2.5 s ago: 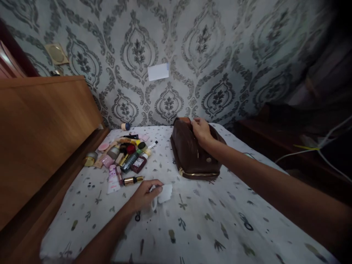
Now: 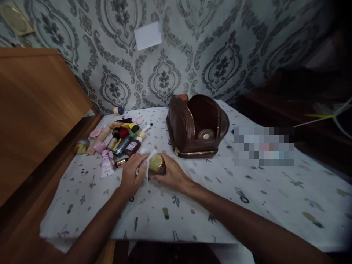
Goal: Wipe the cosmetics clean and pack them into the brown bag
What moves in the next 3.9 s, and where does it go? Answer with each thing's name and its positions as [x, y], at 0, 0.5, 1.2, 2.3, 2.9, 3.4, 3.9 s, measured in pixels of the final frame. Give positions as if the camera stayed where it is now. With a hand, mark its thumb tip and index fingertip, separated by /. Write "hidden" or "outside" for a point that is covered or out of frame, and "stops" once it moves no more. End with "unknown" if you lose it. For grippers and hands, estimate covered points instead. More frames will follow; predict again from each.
white wipe: [147, 164] [160, 163] [153, 164] [153, 164] [142, 164] [148, 159] [147, 163]
frosted jar with gold lid: [157, 164] [164, 169] [161, 164] [159, 168] [153, 171] [155, 164] [155, 163]
left hand: [146, 162]/[152, 156] [156, 169]/[161, 155] [158, 168]/[149, 169] [154, 169]/[152, 156] [147, 159]/[142, 167] [150, 166]/[151, 156] [146, 172]/[149, 157]
right hand: [152, 174]/[153, 159] [153, 172]/[152, 162] [154, 173]/[154, 157] [155, 173]/[153, 162] [150, 181]/[146, 160] [150, 173]/[152, 155] [150, 173]/[151, 155]

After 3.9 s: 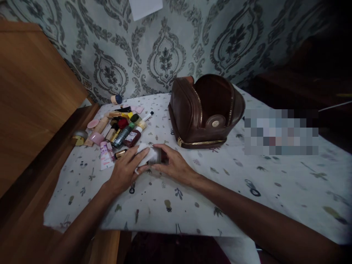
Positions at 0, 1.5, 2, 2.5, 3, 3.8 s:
white wipe: [146, 155] [141, 173] [136, 164] [134, 158] [146, 155] [152, 147]
left hand: [146, 165]/[149, 149] [151, 162]/[146, 164] [142, 153]/[139, 157] [133, 140]/[133, 153] [150, 149]/[151, 153] [153, 144]/[155, 144]
right hand: [150, 166]/[151, 146] [160, 163]/[149, 150] [159, 164]/[149, 151] [152, 170]/[151, 146] [152, 172]/[151, 154] [153, 169]/[154, 154]

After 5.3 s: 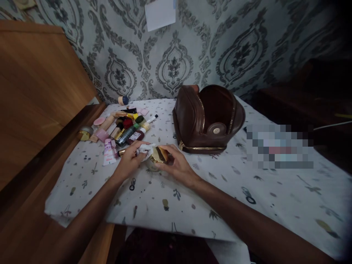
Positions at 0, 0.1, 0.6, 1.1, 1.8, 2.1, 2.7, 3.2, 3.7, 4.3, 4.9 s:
white wipe: [145, 151] [146, 151] [146, 158] [149, 164] [146, 162] [146, 158] [142, 158] [142, 157] [144, 161] [142, 157] [144, 162]
left hand: [147, 152]/[151, 146] [147, 151]/[151, 145] [145, 158]/[154, 151] [144, 163]/[158, 158] [147, 161]/[153, 156] [149, 157]/[153, 151] [143, 157]/[149, 153] [142, 157]/[151, 152] [136, 164]/[152, 162] [141, 157]/[148, 153] [140, 164]/[152, 162]
right hand: [154, 164]/[155, 149] [155, 163]/[155, 149] [157, 157]/[156, 145] [159, 153]/[156, 143] [159, 152]/[156, 144] [160, 153]/[156, 143] [155, 144]/[155, 146] [159, 150]/[153, 139] [157, 148]/[153, 141] [156, 155]/[151, 140] [157, 150]/[153, 139]

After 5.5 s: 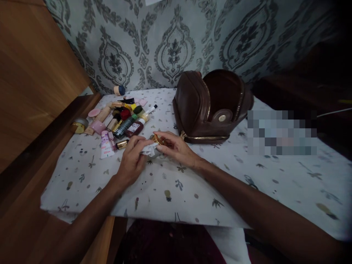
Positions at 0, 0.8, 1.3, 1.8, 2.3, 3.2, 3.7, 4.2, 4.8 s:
white wipe: [149, 150] [144, 152] [151, 154] [145, 159] [147, 151] [141, 153] [149, 157] [141, 158] [147, 154]
frosted jar with gold lid: [157, 144] [157, 149] [162, 155] [161, 153] [159, 156] [157, 153] [158, 153] [155, 153] [157, 150]
left hand: [143, 152]/[154, 143] [143, 153]/[151, 146] [147, 155]/[159, 148] [142, 159]/[154, 155] [145, 152]/[154, 145] [140, 154]/[148, 144] [149, 157]/[157, 151] [145, 158]/[146, 156] [150, 152]/[154, 147]
right hand: [156, 146]/[151, 133] [156, 145]/[152, 138] [156, 136]/[161, 150] [157, 142]/[151, 143] [157, 148]/[153, 146] [160, 151]/[150, 139] [156, 147]/[150, 141] stops

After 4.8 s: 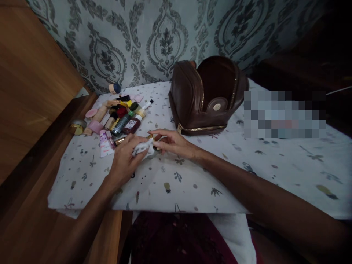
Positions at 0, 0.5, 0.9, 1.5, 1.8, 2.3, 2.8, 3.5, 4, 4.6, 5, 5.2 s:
white wipe: [144, 149] [142, 156] [142, 153] [142, 147] [145, 152] [140, 154] [147, 150] [143, 153] [141, 147] [148, 155] [141, 149] [138, 144]
left hand: [146, 148]/[150, 142] [144, 157]/[146, 149] [144, 150]/[147, 144] [144, 144]/[148, 139] [145, 152]/[152, 145] [141, 153]/[146, 147] [147, 149]/[153, 143] [145, 149]/[148, 145] [144, 143]/[147, 142] [152, 156]/[152, 148] [146, 145]/[145, 141] [143, 137]/[144, 139]
right hand: [152, 144]/[146, 135] [151, 141]/[153, 143] [153, 141]/[148, 135] [152, 142]/[146, 136] [151, 138]/[147, 139] [154, 141]/[146, 133] [151, 142]/[147, 137] [151, 138]/[154, 145] [152, 144]/[147, 137] [152, 137]/[154, 141] [153, 142]/[148, 133] [153, 144]/[147, 132]

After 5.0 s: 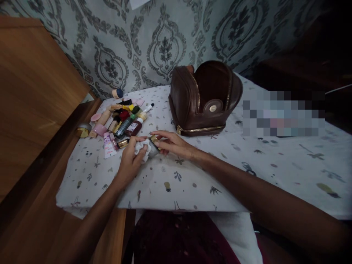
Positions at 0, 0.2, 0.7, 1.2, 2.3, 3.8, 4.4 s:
white wipe: [142, 150] [139, 145] [147, 145] [149, 146] [137, 146] hidden [141, 145]
frosted jar with gold lid: [152, 147] [151, 146] [155, 146] [155, 143] [148, 142] [153, 136] [154, 141]
left hand: [146, 145]/[146, 142] [144, 138]/[145, 140] [150, 141]/[151, 139] [158, 152]/[151, 136] [151, 152]/[142, 134] [157, 154]/[166, 144] [143, 147]/[135, 127]
right hand: [153, 143]/[148, 135] [153, 145]/[148, 134] [151, 140]/[152, 142] [152, 140]/[151, 139] [152, 145]/[150, 138] [159, 127]/[156, 136] [157, 129]/[157, 137]

